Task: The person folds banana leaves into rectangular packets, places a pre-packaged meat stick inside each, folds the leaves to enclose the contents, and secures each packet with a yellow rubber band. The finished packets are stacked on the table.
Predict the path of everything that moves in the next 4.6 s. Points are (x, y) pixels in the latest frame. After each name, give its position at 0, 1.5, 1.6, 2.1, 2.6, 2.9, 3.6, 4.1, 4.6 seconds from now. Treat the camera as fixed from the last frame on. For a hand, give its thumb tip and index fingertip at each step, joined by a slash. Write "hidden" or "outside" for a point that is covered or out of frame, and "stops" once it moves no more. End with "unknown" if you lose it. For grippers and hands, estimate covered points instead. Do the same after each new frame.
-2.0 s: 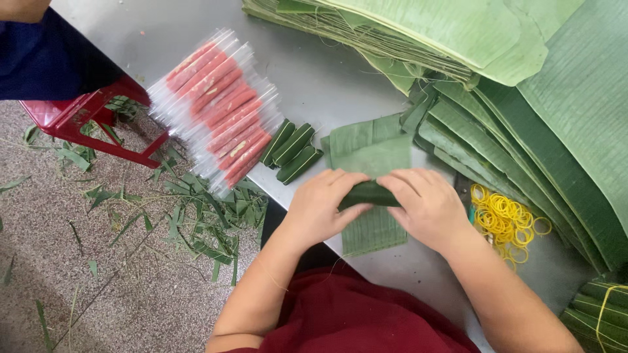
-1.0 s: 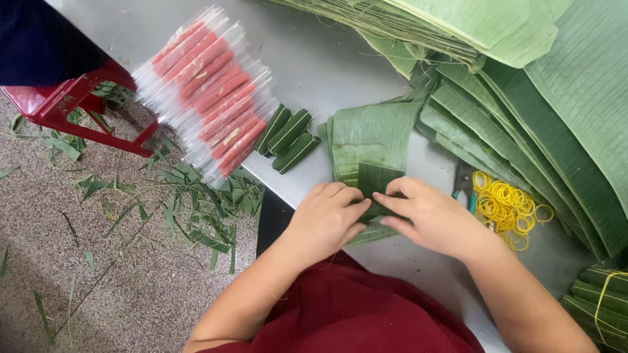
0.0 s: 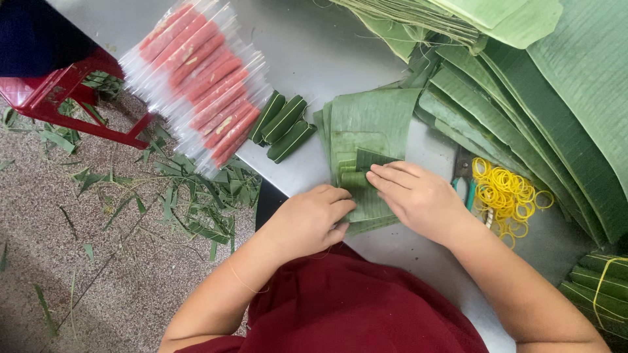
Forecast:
banana leaf packet: (361, 179) (372, 179) (373, 176) (371, 168) (373, 151) (364, 128) (351, 181) (402, 183) (383, 209)
dark green banana leaf sheet: (371, 147) (367, 142) (368, 136) (364, 130) (359, 119) (356, 106) hidden hidden hidden
left hand: (345, 228)/(351, 208) (362, 191)/(365, 180) (364, 175)/(364, 168) (365, 180)/(363, 166) (368, 166)/(368, 146) (361, 142)/(359, 103) (372, 197)/(369, 168) (376, 202)/(371, 154) (385, 254)/(367, 160)
right hand: (381, 198)/(370, 174) (380, 199)/(375, 174) (378, 182)/(379, 167) (377, 182)/(376, 162) (378, 161)/(377, 140) (377, 141)/(372, 114) (385, 205)/(385, 161) (409, 213)/(423, 167) (396, 244)/(380, 192)

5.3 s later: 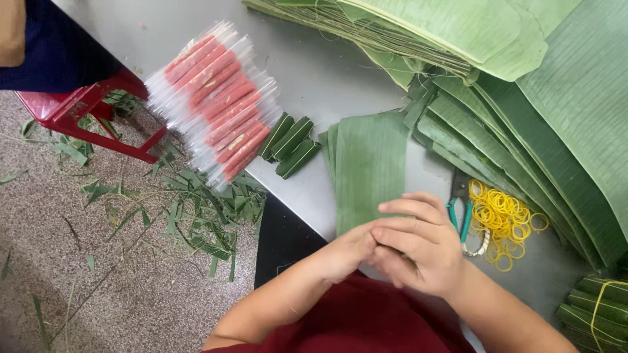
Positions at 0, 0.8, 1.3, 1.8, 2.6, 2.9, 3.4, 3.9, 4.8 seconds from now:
banana leaf packet: (391, 253) (393, 239) (424, 255) (387, 244) (372, 236) (383, 240) (327, 205) (360, 201) (360, 222)
yellow rubber band: hidden hidden hidden hidden (525, 194) (479, 195) (396, 196) (361, 208) (358, 226)
left hand: (370, 243)/(402, 239) (380, 263)/(397, 200) (413, 285)/(425, 221) (386, 285)/(388, 199) (365, 282)/(380, 196) (371, 276)/(391, 191) (314, 236)/(346, 170) (371, 239)/(357, 164) (387, 250)/(346, 184)
right hand: (378, 248)/(378, 234) (402, 213)/(390, 205) (471, 227)/(444, 214) (547, 219)/(550, 221) (519, 201)/(524, 204) (412, 232)/(410, 228) (469, 172)/(469, 197) (389, 256)/(387, 253) (391, 228)/(368, 202)

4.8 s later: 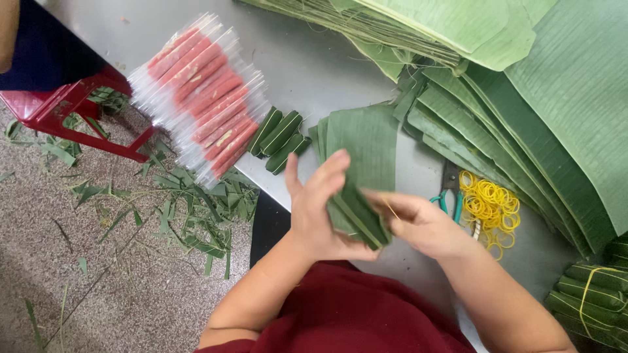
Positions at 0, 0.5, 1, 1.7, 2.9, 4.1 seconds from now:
banana leaf packet: (359, 214) (380, 229) (277, 131) (272, 135) stops
banana leaf packet: hidden hidden hidden hidden (360, 196) (375, 169)
large light green banana leaf: (456, 24) (456, 24) (456, 24) (406, 97) (460, 33) (460, 33)
yellow rubber band: (357, 219) (374, 226) (280, 130) hidden hidden hidden
left hand: (386, 241)/(345, 176) (381, 280)/(390, 188) (287, 184)/(291, 137) (318, 126)/(334, 111) (335, 182)/(355, 167) (245, 156)/(234, 138)
right hand: (390, 220)/(366, 194) (411, 204)/(383, 192) (401, 53)/(377, 59) (436, 141)/(427, 147) (376, 200)/(359, 179) (369, 203)/(353, 186)

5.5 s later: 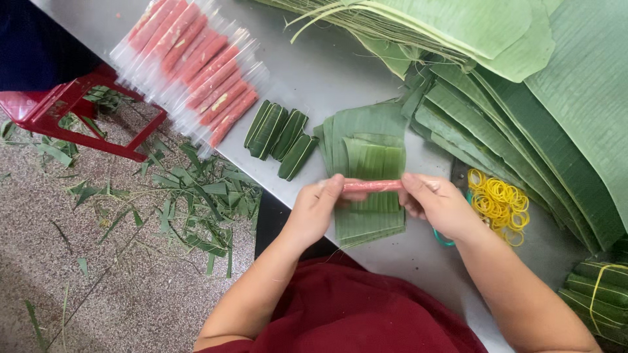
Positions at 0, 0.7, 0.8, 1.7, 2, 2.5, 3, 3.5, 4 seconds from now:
banana leaf packet: (375, 169) (375, 167) (375, 168) (374, 170) (374, 173) (367, 186) (365, 193) (364, 177) (361, 149)
dark green banana leaf sheet: (369, 172) (369, 172) (369, 172) (369, 172) (369, 172) (367, 166) (368, 155) (365, 143) (367, 127)
left hand: (345, 182)/(358, 188) (366, 210)/(359, 195) (366, 209)/(361, 191) (364, 184)/(371, 172) (362, 187)/(363, 171) (356, 240)/(356, 228) (359, 190)/(359, 178) (360, 181)/(354, 170) (359, 161)/(355, 135)
right hand: (404, 180)/(401, 201) (378, 219)/(377, 184) (380, 216)/(379, 181) (383, 194)/(383, 175) (384, 189)/(382, 171) (379, 200)/(372, 179) (373, 208)/(372, 187) (371, 186)/(372, 170) (376, 161)/(370, 140)

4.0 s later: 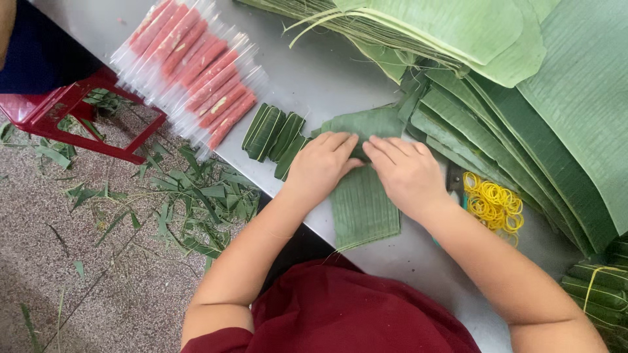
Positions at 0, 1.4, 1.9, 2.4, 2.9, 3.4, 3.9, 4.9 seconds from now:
banana leaf packet: (360, 151) (372, 211) (384, 230) (390, 225) (403, 242) (399, 227) (402, 233) (359, 198)
yellow rubber band: hidden hidden hidden hidden hidden (473, 182) (514, 204) (357, 201)
left hand: (358, 164)/(354, 138) (369, 247)/(363, 177) (369, 236)/(390, 208) (382, 262)/(383, 188) (389, 267)/(399, 202) (400, 262)/(396, 193) (401, 272)/(398, 192) (369, 238)/(356, 164)
right hand: (375, 164)/(369, 143) (381, 240)/(374, 195) (372, 238)/(368, 222) (397, 198)/(388, 187) (407, 212)/(394, 206) (472, 192)/(475, 186) (501, 188)/(503, 184) (383, 252)/(383, 250)

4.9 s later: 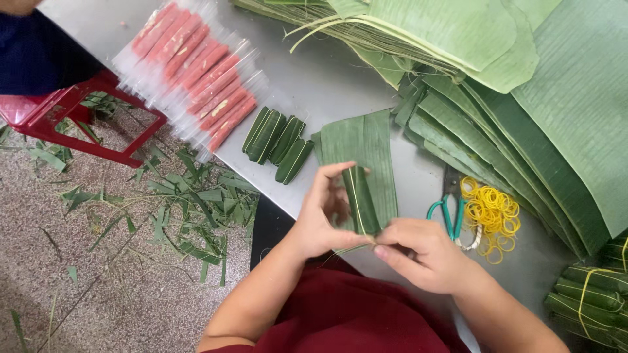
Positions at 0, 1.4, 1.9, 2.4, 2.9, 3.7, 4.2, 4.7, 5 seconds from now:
banana leaf packet: (360, 201) (372, 195) (357, 245) (289, 150) (288, 155) stops
large light green banana leaf: (446, 34) (446, 34) (446, 34) (447, 34) (382, 124) (410, 128) (547, 82) (456, 22) (456, 22)
torn light green banana leaf piece: hidden hidden hidden hidden hidden (300, 124) (112, 147) (364, 169) (345, 217)
yellow rubber band: (357, 204) (365, 201) (350, 246) hidden hidden hidden hidden hidden hidden
left hand: (370, 241)/(356, 167) (386, 235)/(357, 169) (350, 284)/(367, 199) (285, 179)/(296, 153) (337, 163)/(347, 154) (302, 154)/(310, 153) (143, 157)/(147, 132) (347, 202)/(349, 182) (333, 185)/(358, 181)
right hand: (383, 255)/(383, 252) (391, 235)/(371, 202) (403, 196)/(385, 197) (430, 35)/(415, 47) (417, 160)/(406, 146) (401, 188)/(390, 195) (538, 98)/(500, 125) (371, 154)/(363, 142) (357, 246)/(342, 225)

